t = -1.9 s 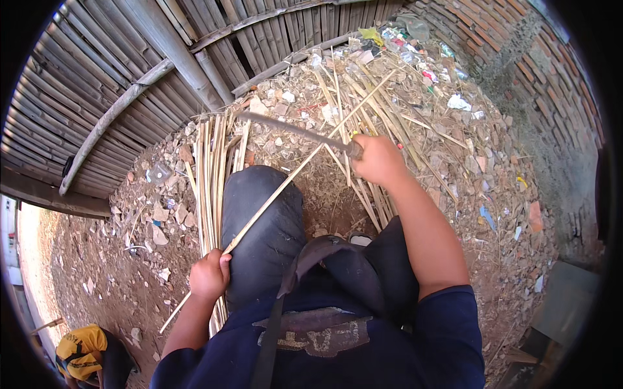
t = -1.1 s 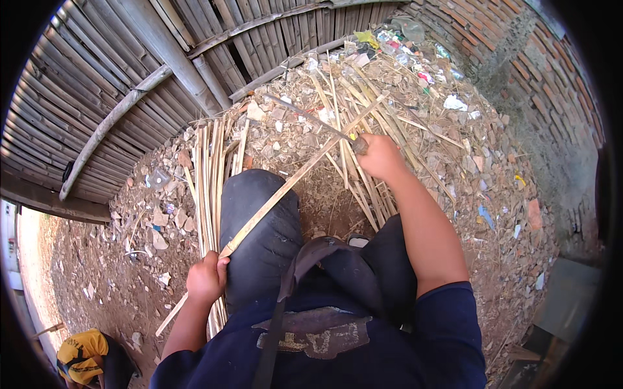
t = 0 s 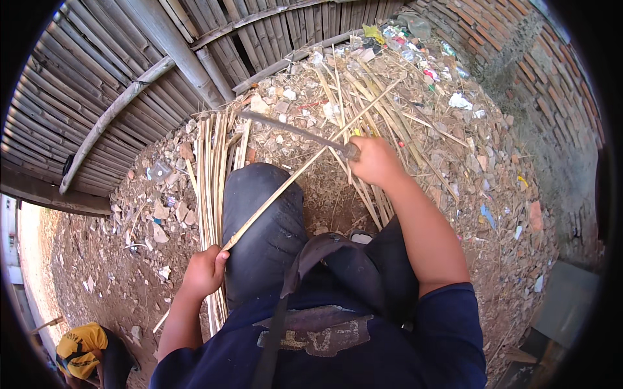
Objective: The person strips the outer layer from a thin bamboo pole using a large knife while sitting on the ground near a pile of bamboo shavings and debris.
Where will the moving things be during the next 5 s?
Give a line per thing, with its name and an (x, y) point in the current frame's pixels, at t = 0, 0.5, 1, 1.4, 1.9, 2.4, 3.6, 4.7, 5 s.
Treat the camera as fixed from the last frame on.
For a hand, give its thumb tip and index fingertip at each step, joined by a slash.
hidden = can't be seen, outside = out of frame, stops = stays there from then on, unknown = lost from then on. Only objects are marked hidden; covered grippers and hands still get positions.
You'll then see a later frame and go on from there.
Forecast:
large knife: (302, 132) (323, 109) (295, 140) (305, 132) (389, 99) (398, 74) (282, 149) (306, 134) (292, 146)
thin bamboo strip: (280, 190) (280, 180) (277, 183) (276, 184) (278, 177) (279, 169) (275, 175) (282, 183) (281, 182)
left hand: (226, 253)/(218, 261) (227, 250)/(219, 259) (225, 254)/(218, 263) (219, 254)/(211, 263) (216, 246)/(210, 258) (220, 246)/(218, 255) (231, 244)/(221, 255) stops
right hand: (353, 168)/(353, 159) (367, 150)/(369, 142) (359, 157)/(355, 140) (365, 151)/(366, 144) (400, 130)/(404, 124) (395, 120)/(402, 118) (341, 171)/(338, 157) (351, 166)/(354, 156) (347, 169)/(344, 158)

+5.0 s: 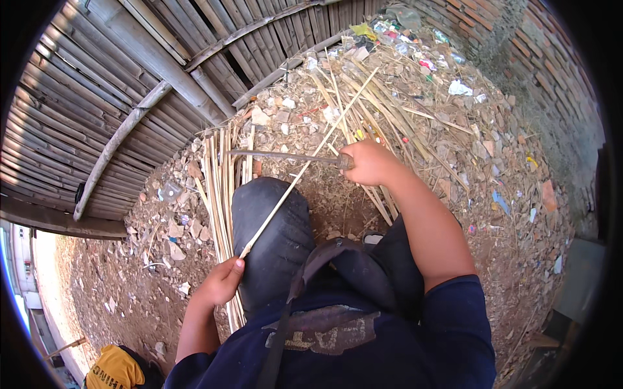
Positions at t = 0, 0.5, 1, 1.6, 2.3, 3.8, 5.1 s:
large knife: (292, 157) (330, 123) (298, 132) (337, 127) (316, 131) (308, 123) (302, 154)
thin bamboo strip: (286, 194) (289, 193) (280, 190) (284, 198) (286, 197) (288, 193) (273, 207)
left hand: (241, 262)/(240, 279) (241, 256)/(238, 272) (238, 256)/(235, 270) (243, 256)/(235, 265) (247, 257)/(239, 264) (244, 260)/(239, 266) (235, 291)/(218, 284)
right hand: (349, 174)/(345, 163) (358, 157)/(360, 152) (351, 160)/(353, 151) (357, 149)/(354, 142) (359, 163)/(357, 159) (355, 156)/(354, 149) (351, 175)/(353, 159)

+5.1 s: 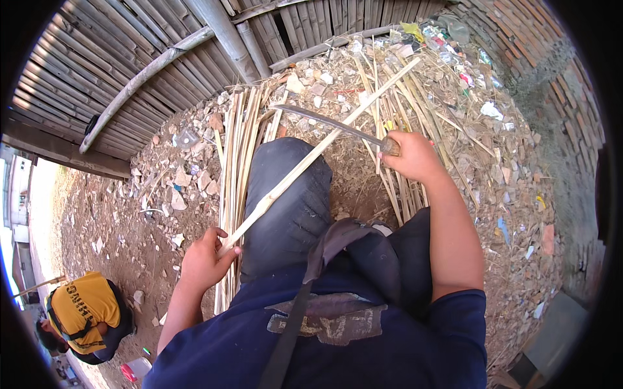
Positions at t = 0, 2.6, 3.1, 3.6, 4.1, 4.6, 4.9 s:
large knife: (339, 125) (355, 81) (373, 68) (328, 122) (318, 128) (341, 116) (331, 119)
thin bamboo strip: hidden (313, 161) (315, 162) (329, 139) (328, 146) (335, 150) (333, 148)
left hand: (238, 250)/(221, 239) (228, 245)/(170, 163) (231, 250)/(223, 249) (249, 235)/(240, 241) stops
right hand: (383, 158)/(387, 144) (359, 136)/(357, 129) (380, 125)/(383, 118) (372, 160)/(373, 146) (374, 162)/(373, 147) (381, 156)/(383, 145) (383, 153)/(383, 143)

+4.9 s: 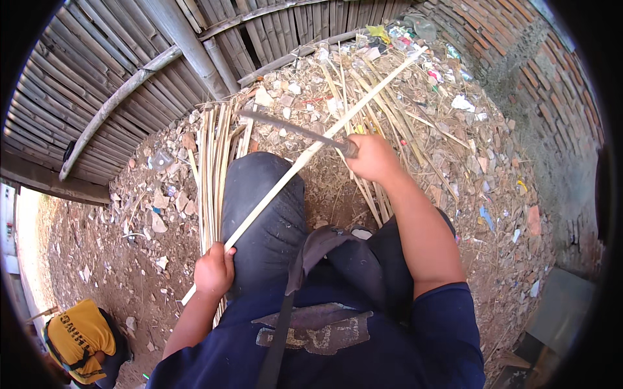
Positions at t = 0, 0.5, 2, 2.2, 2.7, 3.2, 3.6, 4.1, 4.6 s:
large knife: (299, 130) (336, 107) (336, 111) (368, 102) (291, 144) (350, 115) (357, 110) (338, 99) (316, 113)
right hand: (353, 158)/(353, 148) (367, 146)/(368, 141) (375, 147)/(377, 141) (381, 137)/(383, 133) (355, 157)/(355, 147) (372, 147)/(372, 142) (374, 146)/(374, 140) (370, 144)/(371, 140) (361, 153)/(363, 145)

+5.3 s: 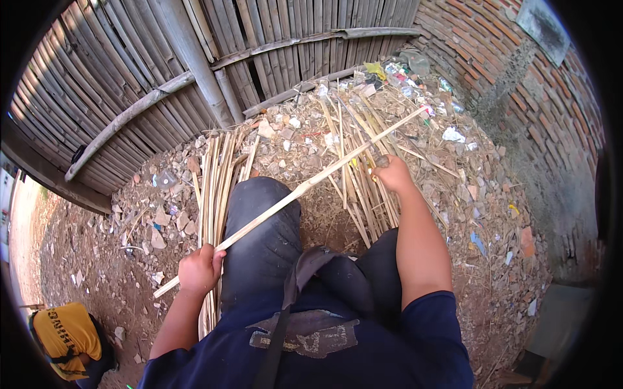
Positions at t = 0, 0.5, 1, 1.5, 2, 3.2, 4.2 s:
large knife: (364, 139) (296, 164) (304, 153) (301, 155) (322, 152) stops
thin bamboo strip: (304, 188) (293, 185) (293, 185) (293, 190) (293, 191) (290, 201) (278, 213)
left hand: (222, 253)/(208, 258) (221, 260)/(211, 268) (221, 259)/(213, 267) (221, 262)/(213, 268) (219, 262)/(212, 268) (203, 268)/(196, 271) (190, 271)/(185, 271)
right hand: (375, 168)/(377, 163) (345, 186)/(344, 171) (339, 190)/(341, 183) (346, 186)/(347, 179) (355, 184)/(356, 178) (358, 182)/(360, 179) (367, 175)/(369, 173)

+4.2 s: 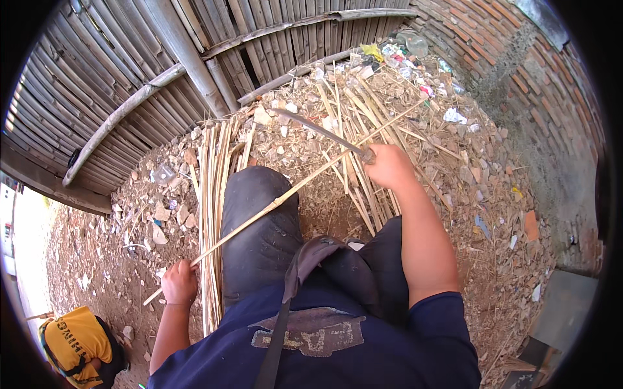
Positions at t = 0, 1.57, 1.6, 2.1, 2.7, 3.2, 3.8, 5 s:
large knife: (323, 132) (301, 155) (302, 156) (328, 122) (344, 118) (312, 126) (334, 122) (375, 86)
thin bamboo strip: (280, 200) (262, 200) (261, 202) (272, 202) (274, 202) (267, 200) (270, 199) (266, 207)
left hand: (193, 264)/(187, 264) (220, 266)/(216, 267) (219, 266)/(214, 267) (220, 259)/(208, 265) (220, 253)/(209, 261) (218, 255)/(209, 266) (216, 250)/(206, 259) (214, 259)/(205, 264)
right hand: (370, 159)/(372, 157) (359, 174)/(356, 164) (359, 174)/(356, 165) (359, 162)/(361, 158) (363, 156)/(363, 151) (356, 164)/(357, 156) (370, 159)/(370, 153) (365, 139)/(367, 140)

